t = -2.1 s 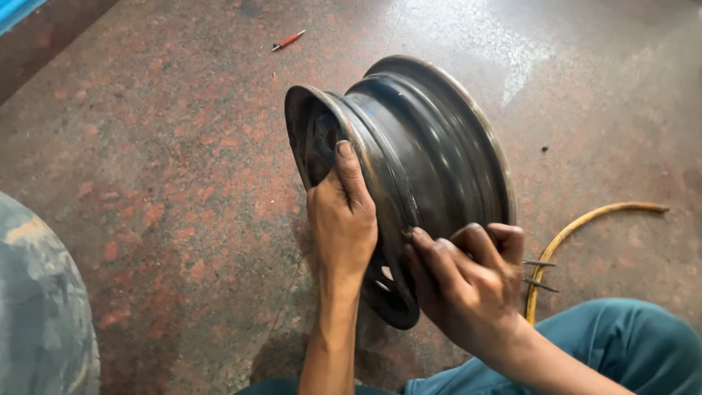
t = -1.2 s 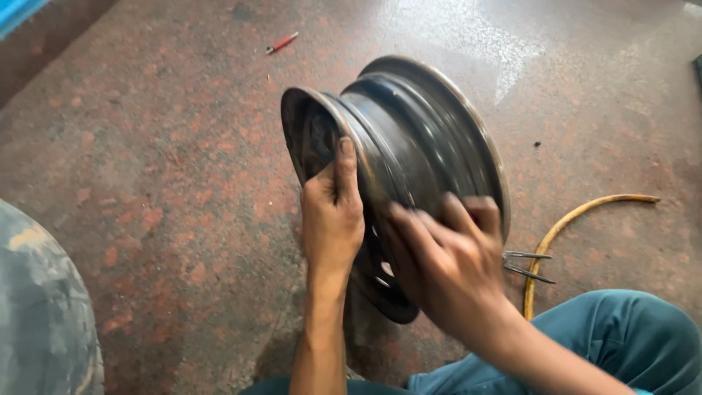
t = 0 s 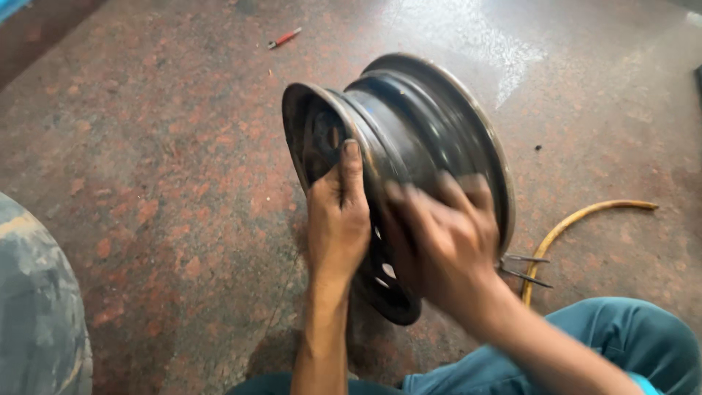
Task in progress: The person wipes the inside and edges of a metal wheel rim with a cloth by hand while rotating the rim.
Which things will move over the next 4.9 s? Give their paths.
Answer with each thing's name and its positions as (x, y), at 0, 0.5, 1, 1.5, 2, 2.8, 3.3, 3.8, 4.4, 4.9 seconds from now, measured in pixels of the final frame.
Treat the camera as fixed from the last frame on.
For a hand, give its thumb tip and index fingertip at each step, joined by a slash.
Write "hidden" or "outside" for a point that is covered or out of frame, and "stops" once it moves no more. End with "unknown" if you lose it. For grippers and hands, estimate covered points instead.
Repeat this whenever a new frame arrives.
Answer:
small dark scrap of cloth: hidden (418, 219) (396, 219) hidden hidden hidden hidden hidden (407, 227) (379, 129)
left hand: (348, 149)/(373, 171) (365, 170)/(363, 154) (368, 174)/(378, 165) (366, 178)/(376, 169) (368, 180)/(379, 173) (366, 181)/(375, 177) (358, 154)/(371, 154) (331, 164)/(366, 168) (299, 158)/(378, 161) (369, 163)/(388, 163)
right hand: (384, 205)/(391, 186) (448, 244)/(445, 207) (407, 237)/(405, 210) (403, 215)/(400, 189) (396, 203)/(393, 180) (382, 164)/(379, 146) (403, 218)/(399, 195) (403, 217)/(393, 191) (411, 231)/(400, 208) (395, 168)/(398, 147)

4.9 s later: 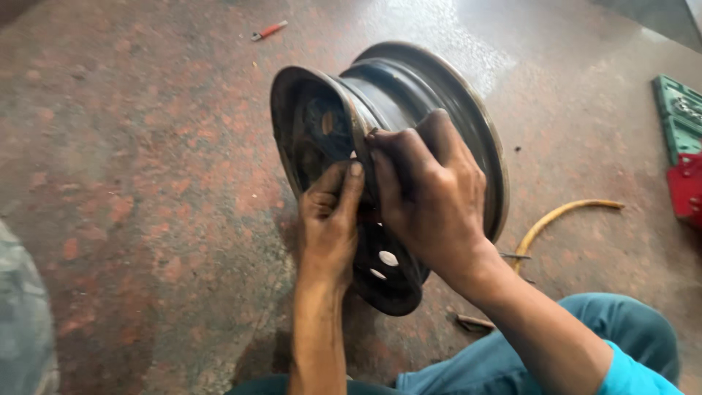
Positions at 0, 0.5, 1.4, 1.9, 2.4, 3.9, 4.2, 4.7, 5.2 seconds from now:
black metal wheel rim: (389, 170) (389, 173) (394, 175) (427, 200) (426, 183) (427, 197) (427, 183) (425, 193) (423, 210)
small dark scrap of cloth: (372, 136) (388, 175) (415, 240) (419, 264) hidden (363, 107) hidden hidden hidden
left hand: (361, 170)/(379, 170) (352, 165)/(369, 163) (402, 282)/(405, 274) (375, 223)/(396, 255) (376, 215)/(402, 240) (379, 216)/(398, 237) (376, 200)/(390, 208) (380, 215)/(399, 231) (391, 229)/(406, 255)
right hand: (387, 175)/(390, 154) (393, 197)/(394, 172) (420, 254)/(416, 231) (422, 281)/(427, 255) (413, 227)/(409, 211) (368, 112)/(367, 107) (411, 223)/(407, 205) (377, 166)/(377, 159) (359, 161)/(356, 157)

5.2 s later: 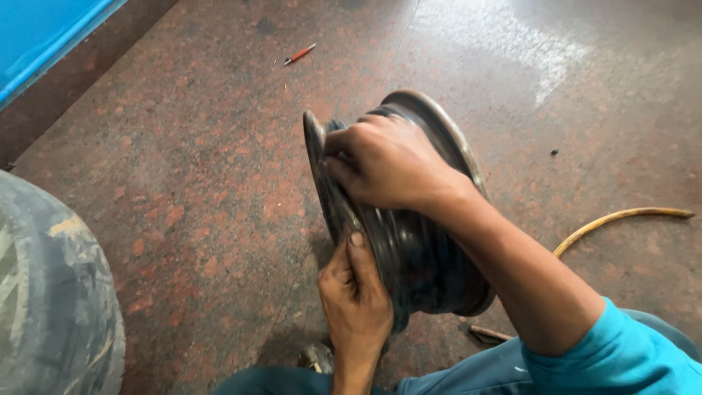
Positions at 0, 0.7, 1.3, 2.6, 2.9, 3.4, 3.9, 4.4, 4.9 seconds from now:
black metal wheel rim: (397, 214) (391, 213) (390, 190) (391, 207) (394, 188) (391, 193) (392, 207) (388, 183) (383, 179)
small dark scrap of cloth: hidden hidden (377, 243) hidden hidden hidden hidden (364, 228) (363, 229)
left hand: (360, 231)/(383, 255) (363, 236)/(385, 254) (340, 190)/(368, 215) (353, 236)/(372, 265) (353, 243)/(374, 258) (361, 257)/(379, 282) (372, 279)/(386, 290) (351, 238)/(377, 256) (342, 221)/(368, 248)
right hand: (336, 166)/(338, 161) (335, 169)/(348, 166) (376, 253)/(374, 231) (334, 133)/(340, 128) (362, 214)/(363, 192) (366, 199)/(373, 185) (340, 132)/(346, 127) (386, 271)/(376, 224) (364, 217)/(350, 185)

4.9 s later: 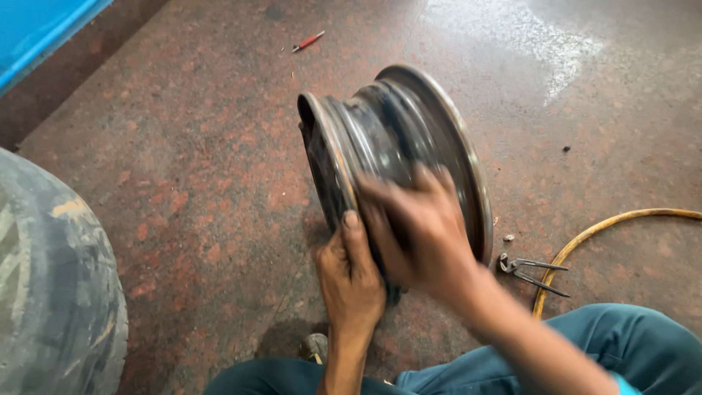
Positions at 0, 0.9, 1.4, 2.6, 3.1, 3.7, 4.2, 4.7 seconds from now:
black metal wheel rim: (395, 173) (388, 169) (383, 178) (403, 197) (394, 196) (394, 193) (402, 190) (401, 183)
small dark scrap of cloth: (373, 224) (370, 225) (317, 91) (349, 170) (406, 238) (347, 250) (352, 264) (341, 185)
left hand: (351, 216)/(376, 244) (344, 197)/(374, 226) (358, 293)/(356, 286) (343, 229)/(371, 265) (327, 248)/(353, 268) (326, 247)/(359, 255) (333, 244)/(361, 258) (335, 245)/(356, 260)
right hand: (374, 212)/(361, 179) (379, 239)/(370, 206) (326, 96)/(321, 86) (363, 199)/(359, 169) (421, 267)/(423, 229) (368, 282)/(358, 254) (372, 282)/(360, 253) (367, 235)/(350, 194)

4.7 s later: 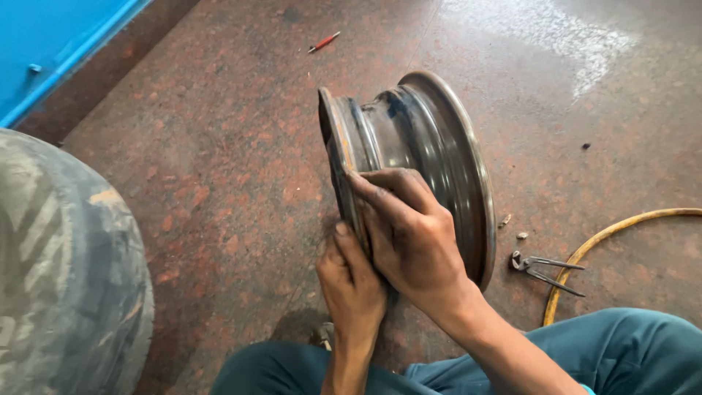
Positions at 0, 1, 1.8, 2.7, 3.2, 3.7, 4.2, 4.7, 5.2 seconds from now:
black metal wheel rim: (408, 178) (404, 169) (389, 155) (379, 179) (387, 178) (389, 171) (393, 177) (393, 174) (390, 169)
small dark scrap of cloth: (350, 176) hidden hidden (488, 125) (464, 206) (453, 193) (434, 144) (452, 201) (441, 146)
left hand: (345, 233)/(365, 249) (390, 240)/(352, 214) (409, 122)/(370, 43) (361, 132)/(286, 109) (385, 157)/(309, 128) (380, 158)/(313, 126) (381, 157)/(329, 127) (385, 157)/(355, 124) (383, 158)/(356, 124)
right hand: (373, 223)/(358, 184) (359, 176)/(342, 142) (506, 64)/(496, 57) (491, 138)/(487, 115) (467, 223)/(456, 202) (458, 206)/(448, 183) (451, 173)/(440, 150) (455, 207)/(446, 186) (452, 168)/(445, 149)

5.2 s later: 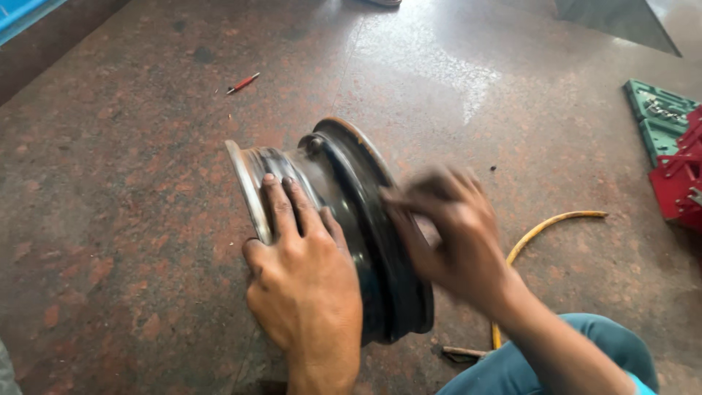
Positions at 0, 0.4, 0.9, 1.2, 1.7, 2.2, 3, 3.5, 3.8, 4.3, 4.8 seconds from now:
small dark scrap of cloth: (385, 196) (368, 167) (363, 168) (368, 165) (384, 178) (397, 210) (408, 288) (390, 175) (403, 203) (376, 157) (406, 219)
left hand: (326, 217)/(289, 183) (324, 226)/(292, 194) (330, 229)/(300, 198) (333, 232)/(305, 202) (332, 232)/(303, 200) (331, 229)/(300, 198) (329, 225)/(299, 195) (335, 231)/(306, 205) (334, 235)/(306, 207) (339, 242)/(314, 212) (338, 240)/(309, 216)
right hand: (399, 218)/(390, 200) (387, 193)/(377, 181) (373, 177)/(364, 169) (384, 185)/(377, 176) (395, 195)/(389, 190) (410, 215)/(403, 212) (419, 287)/(407, 271) (402, 197)/(396, 189) (402, 222)/(396, 212) (389, 173)/(384, 172) (420, 236)/(408, 223)

